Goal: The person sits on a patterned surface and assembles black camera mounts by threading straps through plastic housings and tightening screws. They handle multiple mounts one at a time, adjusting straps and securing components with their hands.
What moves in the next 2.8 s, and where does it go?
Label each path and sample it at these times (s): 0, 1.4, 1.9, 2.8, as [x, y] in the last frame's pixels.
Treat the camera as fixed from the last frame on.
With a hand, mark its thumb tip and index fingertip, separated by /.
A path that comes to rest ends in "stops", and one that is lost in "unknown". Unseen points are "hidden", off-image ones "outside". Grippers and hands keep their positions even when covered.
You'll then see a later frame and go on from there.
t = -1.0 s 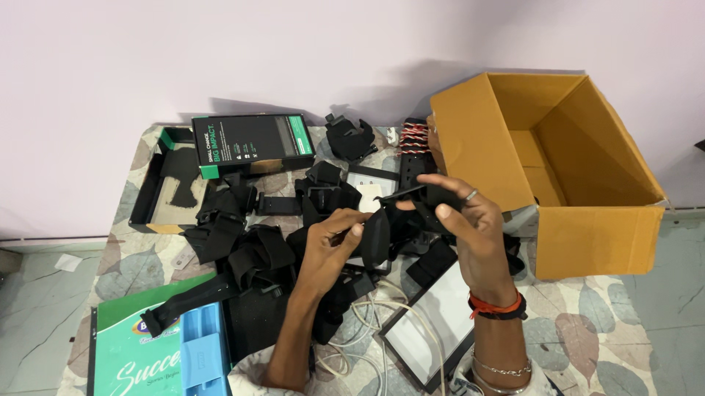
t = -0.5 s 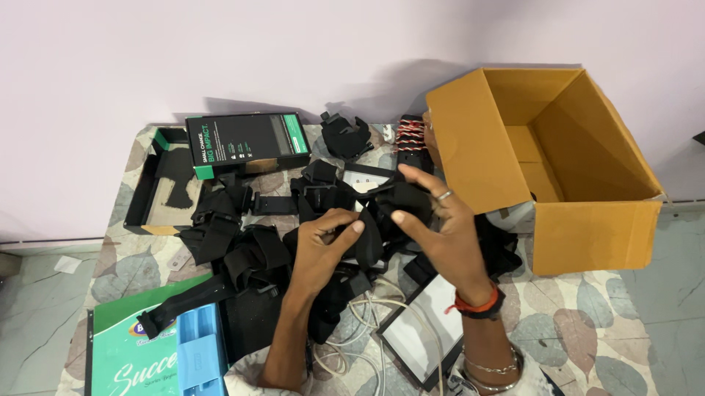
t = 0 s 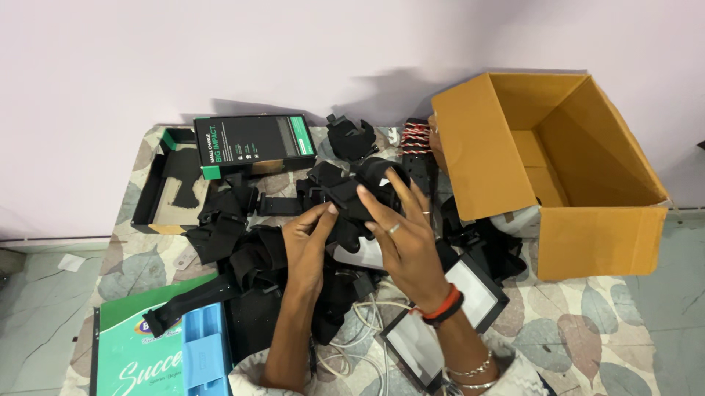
black camera mount with straps: [358, 200] [334, 209] [337, 201] [364, 217]
left hand: [334, 210]/[343, 205] [313, 203]/[311, 189] [301, 200]/[299, 184] [342, 212]/[340, 195]
right hand: [370, 222]/[361, 190] [330, 256]/[332, 220] [353, 247]/[354, 226] [372, 220]/[376, 199]

